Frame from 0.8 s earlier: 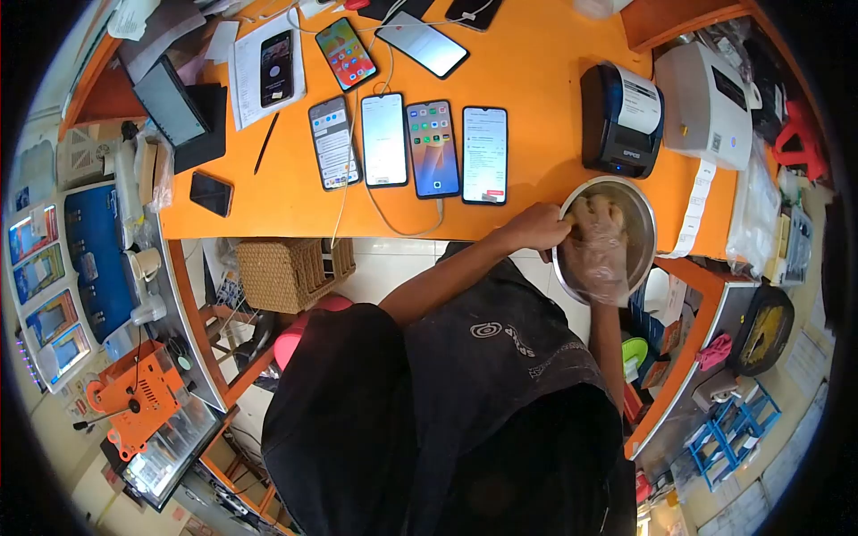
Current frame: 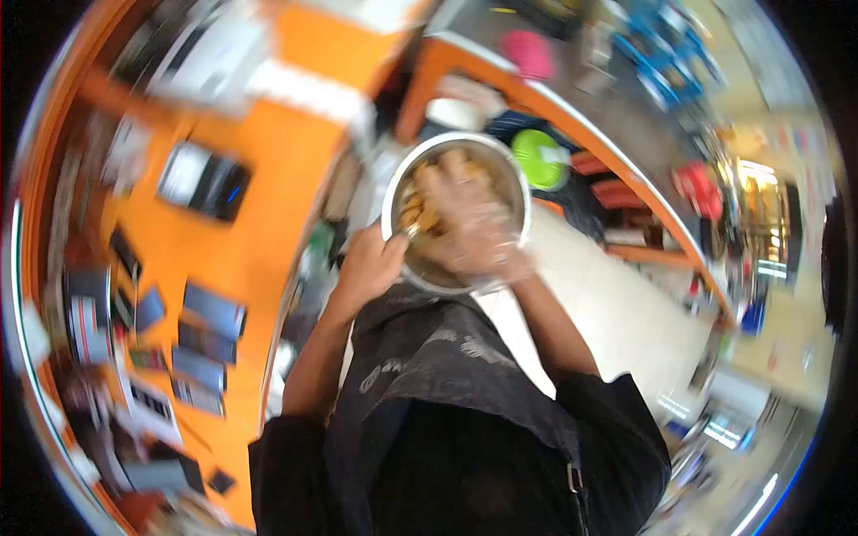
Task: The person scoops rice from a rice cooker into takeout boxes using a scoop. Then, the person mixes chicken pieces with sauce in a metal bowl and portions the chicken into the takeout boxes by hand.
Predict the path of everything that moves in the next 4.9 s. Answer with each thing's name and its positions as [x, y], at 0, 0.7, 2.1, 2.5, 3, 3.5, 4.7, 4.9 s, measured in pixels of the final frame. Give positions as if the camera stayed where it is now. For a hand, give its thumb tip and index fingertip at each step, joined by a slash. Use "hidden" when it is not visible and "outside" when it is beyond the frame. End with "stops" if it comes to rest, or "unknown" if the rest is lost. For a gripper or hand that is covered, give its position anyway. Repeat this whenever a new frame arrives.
metal mixing bowl: [456, 213] [668, 196] [708, 210] [710, 224] [706, 223] [704, 220] stops
sauced chicken pieces: [436, 197] [658, 185] [699, 213] [704, 230] [702, 232] [702, 237] [698, 225] [700, 220]
left hand: [397, 236]/[397, 235] [643, 193]/[639, 192] [691, 220]/[687, 218] [697, 234]/[692, 232] [693, 240]/[689, 239] [693, 234]/[688, 232] [695, 216]/[689, 211] [696, 218]/[690, 209]
right hand: [431, 234]/[431, 174] [655, 203]/[660, 188] [698, 221]/[701, 207] [703, 225]/[706, 209] [700, 240]/[702, 221] [702, 233]/[698, 235] [699, 222]/[698, 211] [700, 226]/[698, 212]

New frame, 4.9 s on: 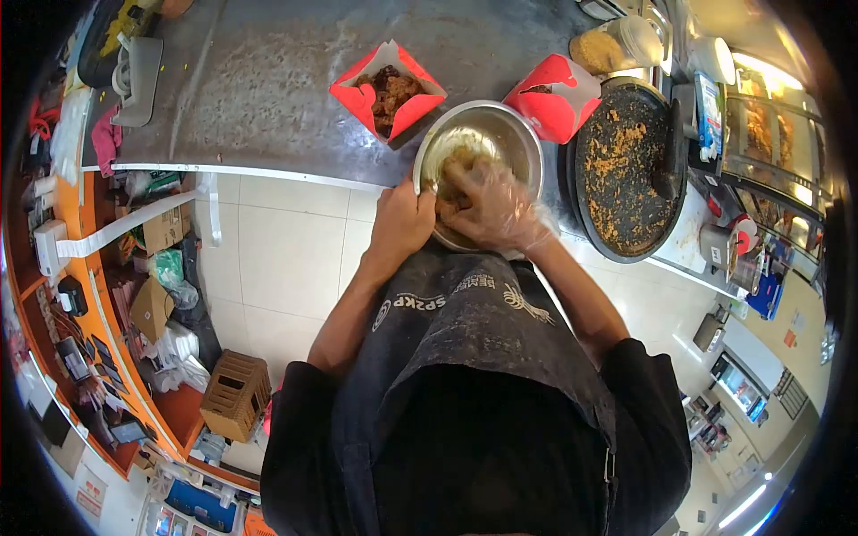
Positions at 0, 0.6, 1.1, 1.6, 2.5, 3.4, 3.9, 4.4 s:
sauced chicken pieces: [459, 190] [468, 193] [468, 202] [480, 204] [659, 121] [595, 69] [573, 86] [569, 89]
red paper takeout box: [552, 98] [552, 98] [552, 98] [552, 98] [571, 109] [551, 95] [540, 88] [548, 94]
left hand: [425, 193]/[425, 167] [417, 170]/[419, 187] [417, 176]/[416, 195] [425, 180]/[431, 202] [572, 120]/[583, 92] [560, 137]/[557, 58] [553, 146]/[542, 45] [552, 143]/[542, 53]
right hand: [449, 209]/[452, 168] [474, 162]/[451, 163] [471, 194]/[464, 182] [482, 187]/[459, 178] [690, 128]/[672, 93] [630, 74]/[605, 44] [566, 88]/[570, 70] [576, 98]/[575, 91]

